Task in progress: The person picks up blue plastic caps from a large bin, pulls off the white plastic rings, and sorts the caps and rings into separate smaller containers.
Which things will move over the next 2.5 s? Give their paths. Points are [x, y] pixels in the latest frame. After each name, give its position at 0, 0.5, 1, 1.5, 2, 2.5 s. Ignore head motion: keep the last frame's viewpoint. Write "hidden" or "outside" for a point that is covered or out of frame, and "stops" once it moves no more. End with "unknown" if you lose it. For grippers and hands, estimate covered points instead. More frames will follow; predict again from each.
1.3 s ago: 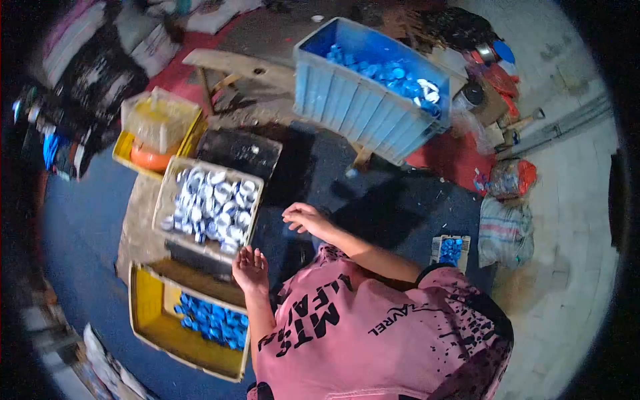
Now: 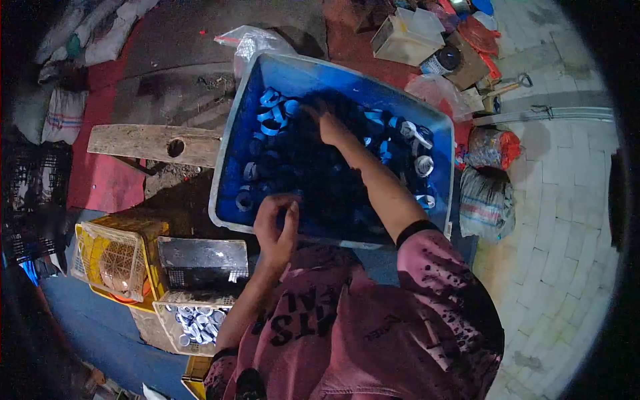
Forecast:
bunch of blue plastic caps: [312, 112] [309, 120] [315, 121] [317, 125] [315, 120] [311, 116]

